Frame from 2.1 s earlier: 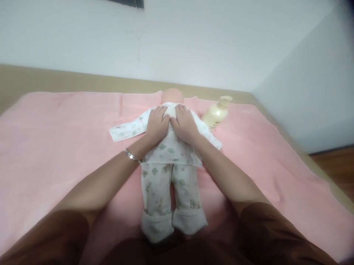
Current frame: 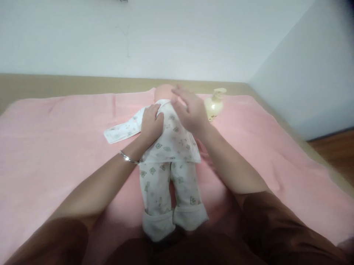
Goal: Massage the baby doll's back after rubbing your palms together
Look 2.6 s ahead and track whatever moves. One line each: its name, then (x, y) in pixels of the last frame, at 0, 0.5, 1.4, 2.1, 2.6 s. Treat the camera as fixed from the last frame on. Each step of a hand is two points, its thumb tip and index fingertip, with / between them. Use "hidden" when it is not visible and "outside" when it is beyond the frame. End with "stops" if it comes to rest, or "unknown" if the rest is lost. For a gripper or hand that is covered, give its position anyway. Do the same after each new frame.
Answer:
left hand: (160, 114)/(165, 109) (163, 115)/(165, 107) (180, 84)/(195, 87) (123, 69)/(146, 52) (102, 56)/(134, 32)
right hand: (172, 96)/(168, 93) (197, 83)/(199, 86) (204, 82)/(200, 94) (207, 91)/(202, 99) (206, 90)/(204, 88)

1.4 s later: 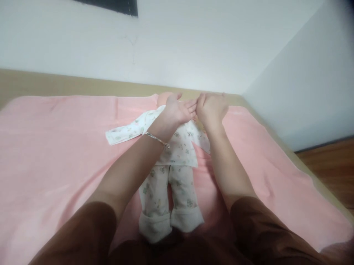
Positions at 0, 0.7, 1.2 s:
left hand: (183, 93)/(196, 96) (136, 79)/(157, 66) (124, 69)/(152, 52)
right hand: (204, 93)/(200, 103) (207, 100)/(202, 108) (206, 100)/(204, 98)

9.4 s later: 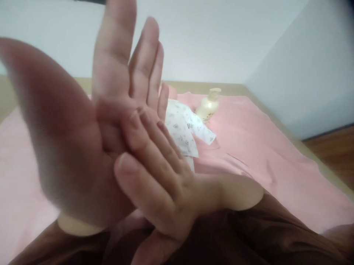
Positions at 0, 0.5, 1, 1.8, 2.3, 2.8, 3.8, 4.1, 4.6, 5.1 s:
right hand: (115, 264)/(68, 170) (171, 136)/(144, 86) (166, 108)/(159, 95) (165, 122)/(164, 109) (166, 119)/(165, 108) (166, 115)/(163, 106) (168, 112)/(162, 105) (171, 109)/(169, 103) (169, 113)/(168, 104) (167, 116)/(169, 108)

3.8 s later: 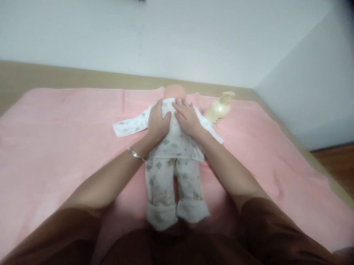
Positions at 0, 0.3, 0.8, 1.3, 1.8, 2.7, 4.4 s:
left hand: (168, 113)/(164, 101) (172, 115)/(170, 105) (171, 115)/(170, 106) (168, 112)/(173, 105) (168, 112)/(169, 103) (169, 112)/(172, 106) unknown
right hand: (177, 112)/(170, 105) (179, 109)/(177, 102) (178, 113)/(176, 104) (176, 117)/(177, 108) (176, 113)/(177, 104) (177, 116)/(176, 116) (176, 115)/(174, 106)

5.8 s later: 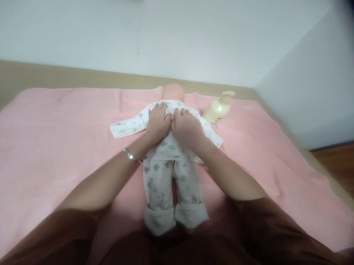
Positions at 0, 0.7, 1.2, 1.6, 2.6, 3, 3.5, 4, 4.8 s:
left hand: (168, 114)/(168, 106) (167, 115)/(168, 110) (167, 115)/(167, 107) (167, 115)/(167, 107) (167, 115)/(167, 107) (168, 113)/(167, 103) (199, 135)/(204, 126) (216, 67)/(214, 82) (140, 34)/(185, 54)
right hand: (174, 118)/(174, 116) (178, 113)/(174, 101) unknown

